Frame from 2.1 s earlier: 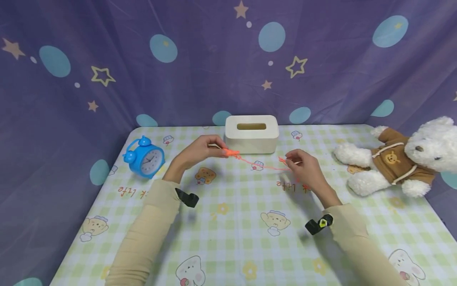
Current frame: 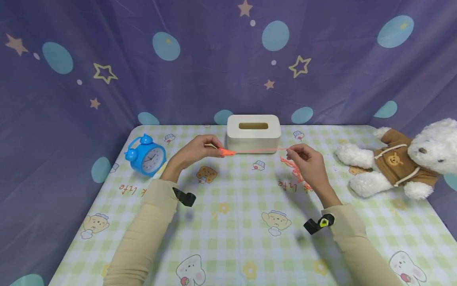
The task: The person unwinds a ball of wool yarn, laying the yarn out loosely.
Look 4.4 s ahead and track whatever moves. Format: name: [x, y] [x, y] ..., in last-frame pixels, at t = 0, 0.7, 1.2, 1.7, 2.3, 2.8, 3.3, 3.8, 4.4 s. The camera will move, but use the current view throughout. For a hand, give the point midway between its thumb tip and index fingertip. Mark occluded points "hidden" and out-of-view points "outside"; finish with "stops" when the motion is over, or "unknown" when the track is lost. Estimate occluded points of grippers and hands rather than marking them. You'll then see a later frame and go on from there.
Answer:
right hand: [282, 151] [308, 148] [324, 148] [330, 149] [308, 166] [297, 165] [265, 157] [237, 157] [237, 168]

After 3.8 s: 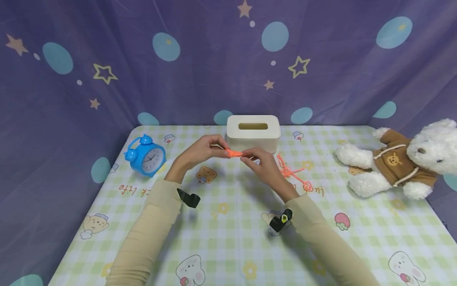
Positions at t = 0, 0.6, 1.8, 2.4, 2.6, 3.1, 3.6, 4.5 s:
orange wool yarn: [234, 153] [231, 150] [227, 151] [226, 151] [225, 151] [223, 152] [222, 150] [229, 152]
left hand: [224, 153] [222, 150] [218, 151] [216, 151] [215, 150] [213, 151] [212, 149] [218, 151]
right hand: [236, 157] [236, 168] [281, 153] [300, 151] [305, 152] [321, 150] [328, 153] [305, 166]

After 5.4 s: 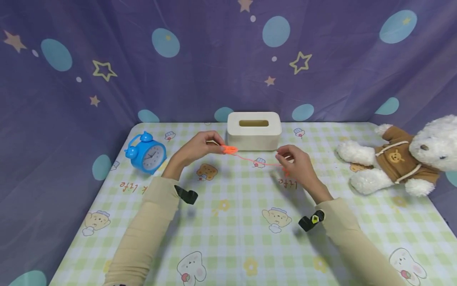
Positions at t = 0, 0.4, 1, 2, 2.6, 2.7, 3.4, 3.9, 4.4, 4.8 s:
orange wool yarn: [230, 149] [230, 149] [229, 149] [226, 145] [225, 145] [224, 144] [221, 146] stops
left hand: [219, 148] [220, 148] [221, 148] [219, 144] [218, 144] [217, 142] stops
right hand: [271, 153] [246, 156] [235, 165] [263, 154] [279, 150] [281, 150] [292, 152] [302, 153] [317, 156] [314, 163]

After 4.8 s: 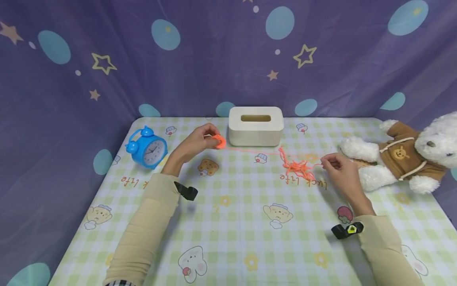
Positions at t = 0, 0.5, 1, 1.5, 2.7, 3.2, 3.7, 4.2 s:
right hand: [316, 159] [306, 154] [259, 150] [233, 158] [270, 143] [266, 152] [279, 149] [294, 143]

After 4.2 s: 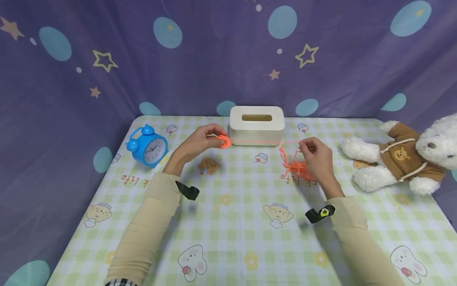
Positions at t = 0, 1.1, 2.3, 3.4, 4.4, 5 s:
right hand: [295, 143] [320, 143] [304, 152] [241, 156] [251, 148] [254, 148]

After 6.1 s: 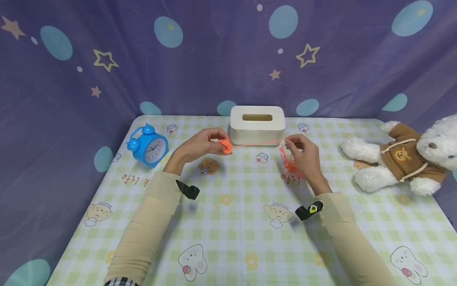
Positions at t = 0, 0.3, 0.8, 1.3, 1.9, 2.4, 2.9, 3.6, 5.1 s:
right hand: [280, 140] [282, 140] [289, 137] [303, 134] [316, 132] [327, 132] [324, 140] [308, 152] [237, 154]

